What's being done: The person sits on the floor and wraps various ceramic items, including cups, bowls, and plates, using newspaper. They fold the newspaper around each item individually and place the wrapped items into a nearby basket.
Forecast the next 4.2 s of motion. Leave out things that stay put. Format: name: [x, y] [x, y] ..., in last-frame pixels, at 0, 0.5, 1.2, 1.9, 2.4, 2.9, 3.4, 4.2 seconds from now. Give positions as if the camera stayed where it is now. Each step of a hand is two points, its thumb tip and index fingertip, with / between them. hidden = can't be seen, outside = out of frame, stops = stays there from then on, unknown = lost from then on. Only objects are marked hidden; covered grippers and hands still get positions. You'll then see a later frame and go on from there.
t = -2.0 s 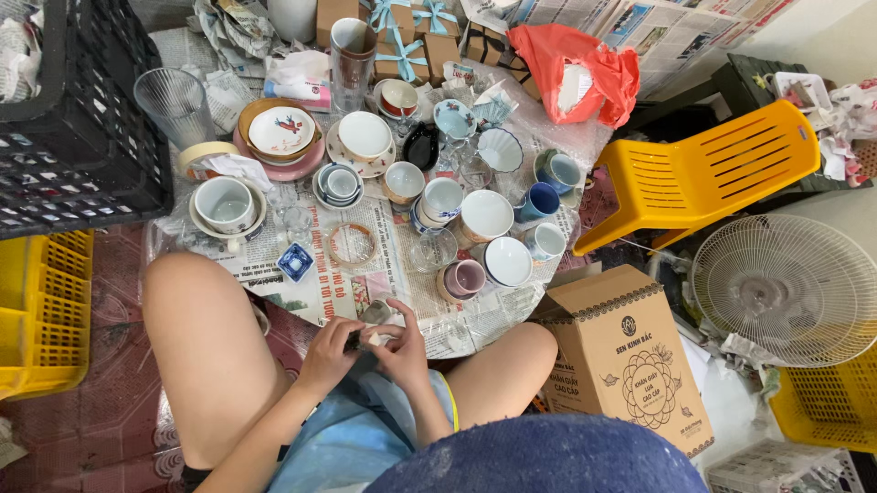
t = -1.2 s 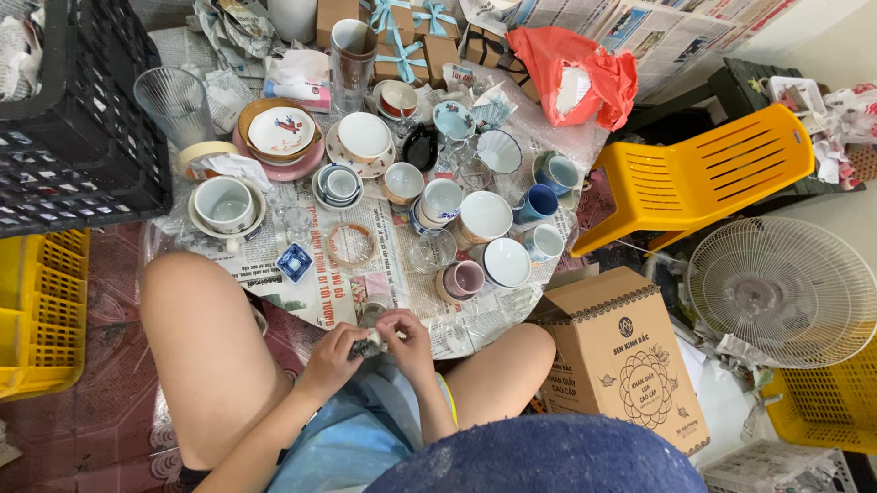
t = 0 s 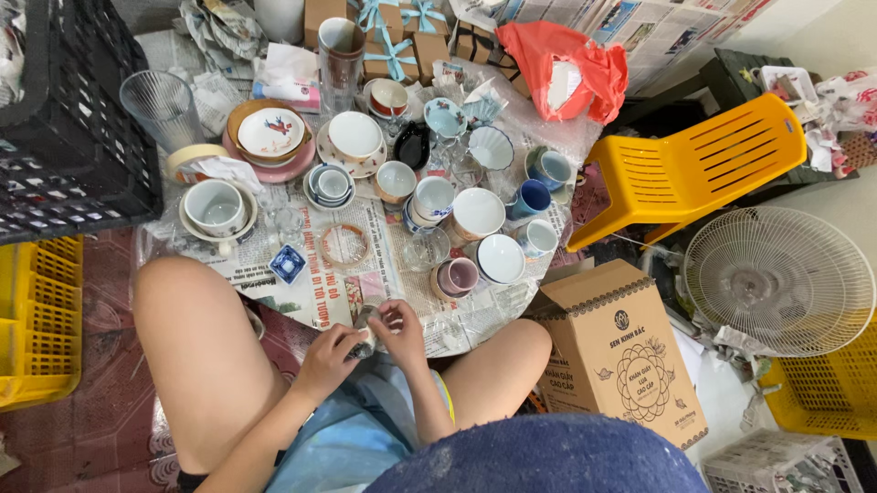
small newspaper-wrapped bundle with tape: [363, 333] [348, 322] [365, 326] [347, 292] [347, 264] [365, 216] [376, 183] hidden
left hand: [356, 358]/[364, 334] [350, 330]/[336, 304] [340, 325]/[331, 313] [357, 284]/[338, 264] [365, 286]/[342, 239] [340, 263]/[345, 239] [348, 262]/[350, 255] [348, 287]/[341, 270]
right hand: [371, 321]/[381, 313] [372, 320]/[372, 295] [361, 326]/[384, 319] [355, 312]/[360, 289] [345, 264]/[342, 243] [368, 210]/[370, 186] [367, 195]/[376, 170] [369, 218]/[382, 208]

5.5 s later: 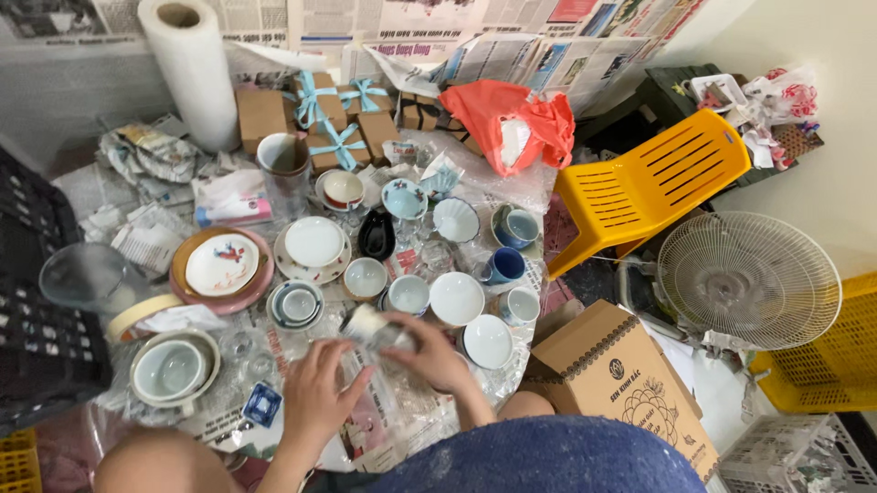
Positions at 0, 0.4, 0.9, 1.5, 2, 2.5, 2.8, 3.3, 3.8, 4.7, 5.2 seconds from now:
small newspaper-wrapped bundle with tape: [374, 330] [492, 197] [473, 194] hidden hidden hidden hidden hidden hidden hidden hidden
small clear stemmed glass: [258, 367] [258, 367] [258, 367] [258, 367] [254, 362] [251, 356] [312, 383] [384, 405] [405, 409] stops
crumpled white newspaper sheet: hidden hidden hidden hidden hidden hidden hidden hidden hidden outside [595, 471]
left hand: [370, 371]/[349, 347] [396, 271]/[392, 259] [374, 244]/[373, 235] [340, 267]/[333, 246] [271, 344]/[255, 313] [220, 373]/[221, 338] [291, 414]/[276, 382] [316, 398]/[315, 372] [527, 459]/[533, 452] outside outside/[587, 471]
right hand: [386, 358]/[383, 317] [482, 199]/[495, 191] [478, 184]/[484, 186] [409, 198]/[408, 181] [314, 236]/[311, 215] [256, 378]/[252, 356] [324, 377]/[324, 365] [380, 425]/[382, 405] [569, 464]/[582, 447] outside [611, 480]/[612, 484]

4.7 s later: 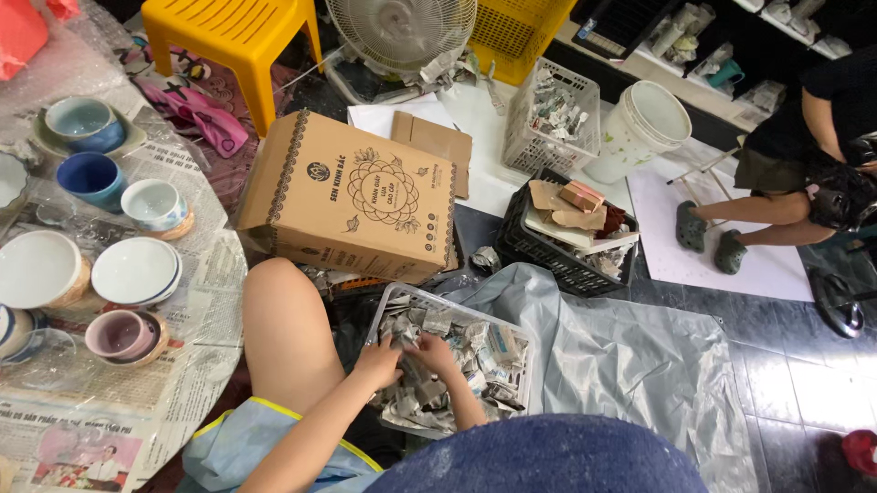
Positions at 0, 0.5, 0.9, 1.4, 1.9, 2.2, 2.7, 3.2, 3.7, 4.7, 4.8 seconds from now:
small clear stemmed glass: [25, 478] [25, 478] [25, 478] [25, 478] [25, 478] [25, 478] [40, 474] [84, 418] [79, 490] [101, 410] [100, 412]
crumpled white newspaper sheet: [401, 336] [369, 301] [240, 341] outside outside outside outside outside outside outside outside
newspaper piece with blue-green picture: hidden [375, 272] [255, 257] [150, 372] [344, 342] hidden hidden hidden hidden hidden hidden
left hand: [398, 376]/[395, 356] [380, 318]/[369, 304] [217, 334]/[231, 325] outside outside outside [64, 491]/[17, 489] [125, 482]/[76, 462] [134, 476]/[76, 456] outside outside
right hand: [401, 347]/[415, 348] [382, 298]/[385, 300] [277, 261]/[275, 257] [160, 323]/[160, 298] [377, 289]/[391, 272] [357, 299]/[378, 278] [78, 471]/[26, 445] [65, 444]/[61, 403] outside/[72, 467] [88, 442]/[100, 401] [90, 442]/[96, 399]

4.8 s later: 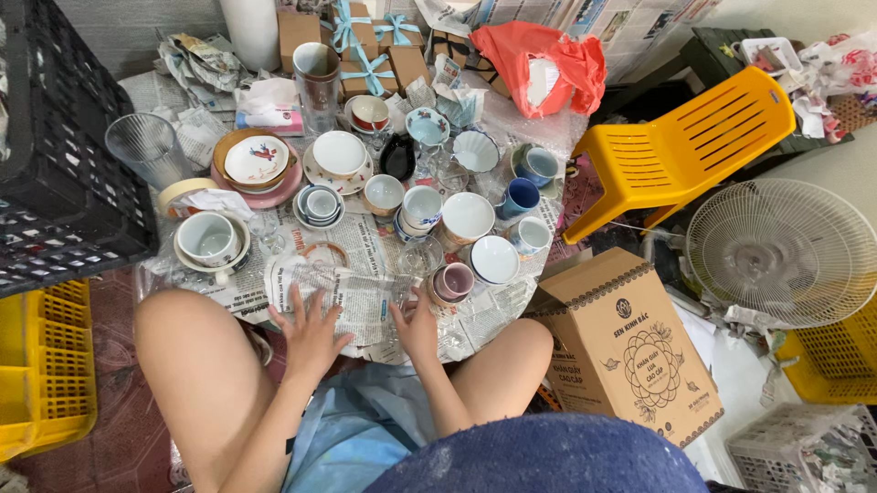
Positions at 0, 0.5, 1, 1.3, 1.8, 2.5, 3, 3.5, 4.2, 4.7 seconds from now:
small clear stemmed glass: [404, 297] [399, 306] [396, 301] [397, 304] [389, 311] [384, 310] [383, 310] hidden hidden hidden
crumpled white newspaper sheet: [340, 304] [342, 297] [342, 297] [342, 297] [347, 298] [352, 300] [350, 299] [340, 296] [334, 296] [327, 291]
left hand: [351, 337]/[337, 309] [403, 336]/[387, 309] [394, 323]/[383, 300] [401, 325]/[383, 297] [393, 324]/[382, 296] [386, 327]/[388, 315] [385, 334]/[391, 319] [376, 330]/[377, 312] [358, 312]/[359, 313] [356, 307]/[350, 309]
right hand: [391, 307]/[412, 290] [413, 319]/[424, 302] [406, 325]/[426, 304] [409, 326]/[426, 307] [405, 311]/[400, 309] [400, 322]/[405, 309] [405, 331]/[414, 306] [382, 321]/[393, 296] [379, 298]/[384, 287] [366, 298]/[373, 290]

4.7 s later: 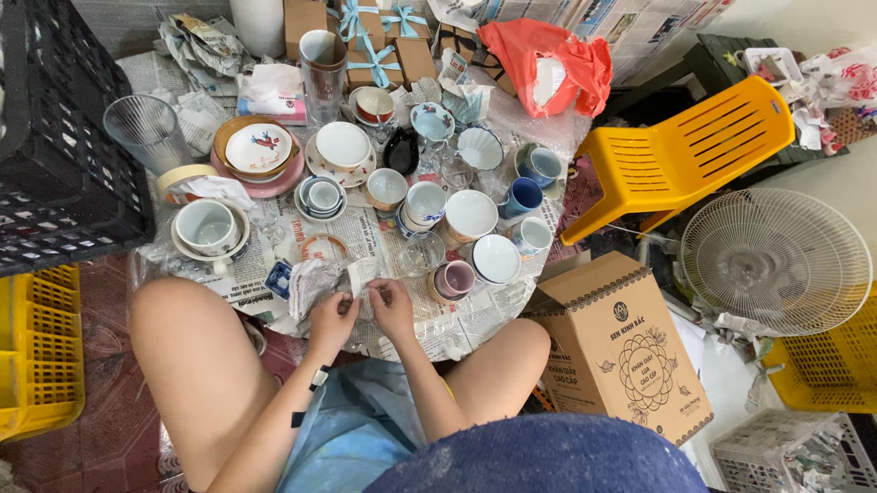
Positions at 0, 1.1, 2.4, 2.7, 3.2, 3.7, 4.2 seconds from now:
crumpled white newspaper sheet: [330, 283] [321, 286] [368, 276] [367, 301] [362, 320] [353, 319] [373, 323]
left hand: [359, 301]/[353, 302] [369, 303]/[353, 301] [391, 310]/[383, 285] [359, 304]/[334, 285] [366, 344]/[359, 327] [342, 321]/[324, 291] [359, 309]/[369, 290]
right hand: [369, 292]/[376, 284] [371, 289]/[374, 284] [393, 299]/[393, 296] [394, 311]/[394, 302] [377, 306]/[391, 287] [369, 311]/[372, 287] [380, 310]/[387, 292]

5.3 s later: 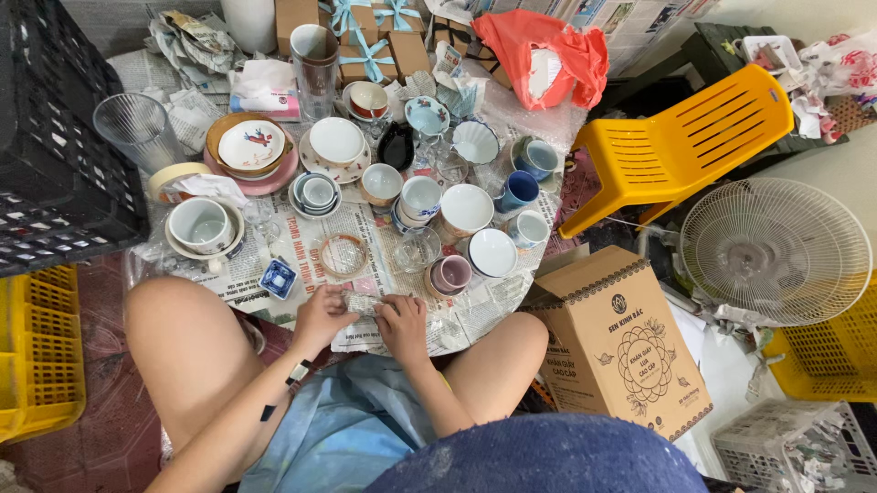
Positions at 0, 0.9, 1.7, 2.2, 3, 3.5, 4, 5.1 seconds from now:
crumpled white newspaper sheet: [360, 315] [363, 317] [363, 321] [365, 312] [376, 309] [386, 309] [367, 310] [384, 316]
left hand: [357, 315]/[341, 292] [352, 323]/[355, 294] [342, 326]/[352, 294] [352, 319]/[346, 295] [362, 314]/[350, 294] [363, 310]/[369, 298] [356, 317]/[353, 294] [358, 320]/[363, 308]
right hand: [378, 318]/[378, 308] [386, 315]/[388, 304] [375, 333]/[387, 320] [382, 321]/[390, 311] [398, 304]/[403, 291] [409, 306]/[405, 295] [385, 313]/[380, 308] [414, 308]/[407, 298]

